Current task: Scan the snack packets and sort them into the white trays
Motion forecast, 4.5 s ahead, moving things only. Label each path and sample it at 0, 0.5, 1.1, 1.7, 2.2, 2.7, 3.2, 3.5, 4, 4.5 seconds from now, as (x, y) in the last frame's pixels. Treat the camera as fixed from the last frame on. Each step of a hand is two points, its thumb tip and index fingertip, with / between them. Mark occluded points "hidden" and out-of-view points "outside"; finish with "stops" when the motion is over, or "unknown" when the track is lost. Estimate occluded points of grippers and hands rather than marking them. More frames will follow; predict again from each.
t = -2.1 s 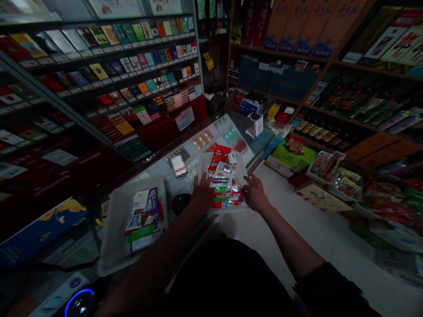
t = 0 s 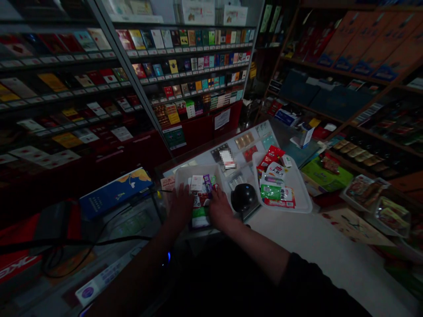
white snack packet with black lettering: (201, 200) (199, 199) (199, 193) (202, 193) (215, 180) (234, 172) (237, 173) (237, 175) (237, 176) (243, 172)
left hand: (189, 202)/(193, 197) (188, 201)/(192, 196) (186, 196)/(188, 197) (187, 188)/(186, 192) (200, 177)/(201, 178) (222, 169)/(223, 173) (226, 167)/(226, 171) (226, 168)/(226, 171) (226, 168)/(226, 172) (234, 163)/(234, 167)
right hand: (209, 208)/(209, 202) (211, 202)/(210, 197) (213, 197)/(211, 195) (217, 187)/(216, 190) (231, 176)/(228, 178) (252, 171)/(249, 172) (251, 173)/(249, 173) (252, 174)/(248, 174) (252, 175)/(249, 176) (259, 169)/(257, 170)

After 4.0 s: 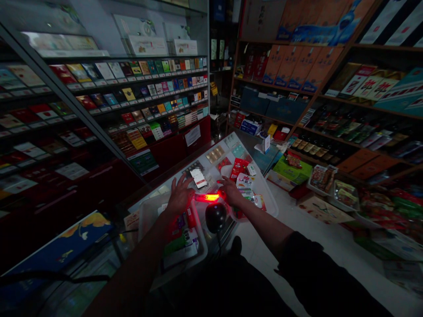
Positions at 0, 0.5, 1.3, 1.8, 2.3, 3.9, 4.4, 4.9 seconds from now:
white snack packet with black lettering: (208, 197) (212, 193) (248, 200) (256, 205) stops
left hand: (193, 194)/(194, 197) (198, 188)/(200, 191) (236, 195)/(235, 198) (244, 197)/(243, 199) (247, 199)/(246, 199) (174, 260)/(180, 248) (170, 257)/(177, 237) (164, 262)/(170, 246)
right hand: (222, 194)/(219, 195) (226, 187)/(224, 188) (261, 193)/(259, 196) (267, 195)/(265, 196) (267, 194)/(264, 195) (189, 247)/(189, 251) unknown

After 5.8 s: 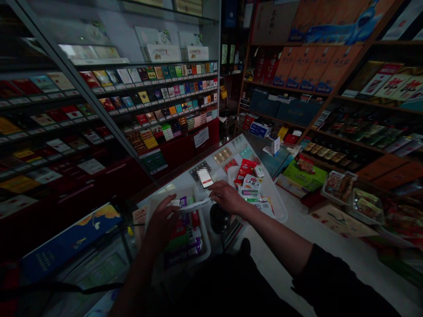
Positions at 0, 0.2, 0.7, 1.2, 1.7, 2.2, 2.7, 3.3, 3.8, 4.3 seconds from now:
long white snack packet: (195, 205) (199, 200) (210, 195) (213, 197) (213, 195) (213, 195) (212, 195) (216, 193) (244, 196) (266, 209)
left hand: (179, 211)/(181, 213) (184, 202)/(186, 205) (195, 197)/(196, 198) (199, 196)/(199, 199) (200, 195)/(200, 198) (200, 195)/(200, 197) (199, 195)/(199, 196) (203, 193)/(204, 195) (230, 196)/(231, 197) (254, 210)/(253, 213)
right hand: (211, 198)/(209, 200) (216, 193)/(213, 195) (223, 191)/(221, 194) (226, 193)/(225, 196) (226, 193)/(225, 196) (227, 193)/(226, 196) (226, 194)/(225, 197) (230, 192)/(229, 194) (259, 194)/(257, 197) (281, 207)/(277, 208)

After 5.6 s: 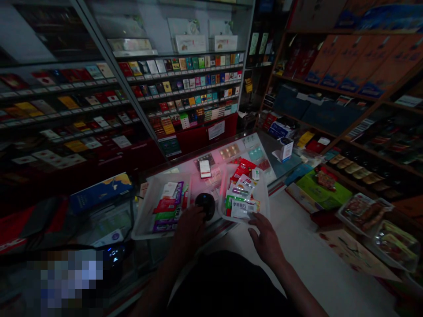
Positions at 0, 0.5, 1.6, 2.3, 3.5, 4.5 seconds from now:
green and white snack packet: (165, 216) hidden hidden (165, 205) (180, 198) (205, 187)
left hand: (202, 224)/(206, 216) (164, 225)/(166, 218) (154, 213)/(162, 204) (151, 203)/(157, 200) (166, 201)/(170, 200) (193, 187)/(196, 188)
right hand: (251, 229)/(248, 224) (213, 225)/(210, 222) (176, 213)/(174, 207) (179, 196)/(181, 202) (195, 195)/(196, 196) (223, 186)/(224, 188)

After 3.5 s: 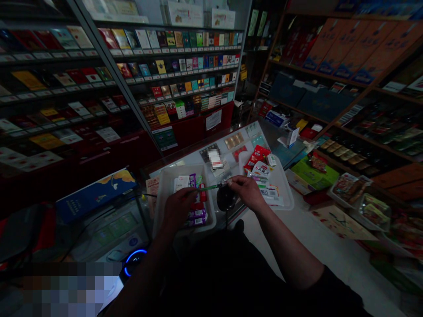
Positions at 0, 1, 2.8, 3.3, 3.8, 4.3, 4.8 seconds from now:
green and white snack packet: (211, 188) (229, 175) (234, 177) (231, 169) (229, 169) (226, 172) (226, 173)
left hand: (197, 193)/(197, 192) (216, 176)/(218, 177) (221, 179)/(221, 178) (231, 166)/(230, 168) (225, 161)/(223, 166) (213, 168)/(212, 171) (213, 170)/(209, 175)
right hand: (229, 183)/(228, 184) (246, 173)/(247, 175) (250, 172)/(250, 175) (241, 165)/(240, 163) (236, 177)/(235, 177) (238, 175)/(236, 176) (238, 174)/(237, 175)

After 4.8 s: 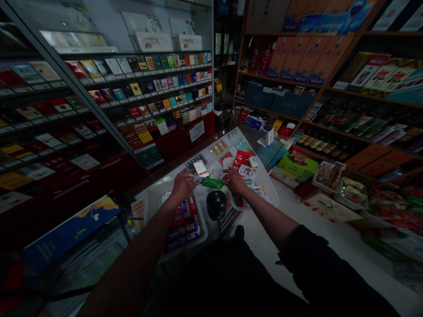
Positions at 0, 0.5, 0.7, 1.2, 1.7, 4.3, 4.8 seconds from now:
green and white snack packet: (211, 182) (234, 185) (244, 190) (258, 191) (263, 190) stops
left hand: (198, 182)/(194, 187) (223, 177)/(222, 178) (236, 177)/(237, 177) (256, 175)/(255, 175) (249, 201)/(248, 195) (171, 217)/(173, 217) unknown
right hand: (223, 181)/(222, 183) (249, 188)/(247, 189) (259, 197)/(257, 199) (276, 196)/(274, 196) (281, 198)/(278, 197) (174, 222)/(176, 219) (174, 224)/(176, 222)

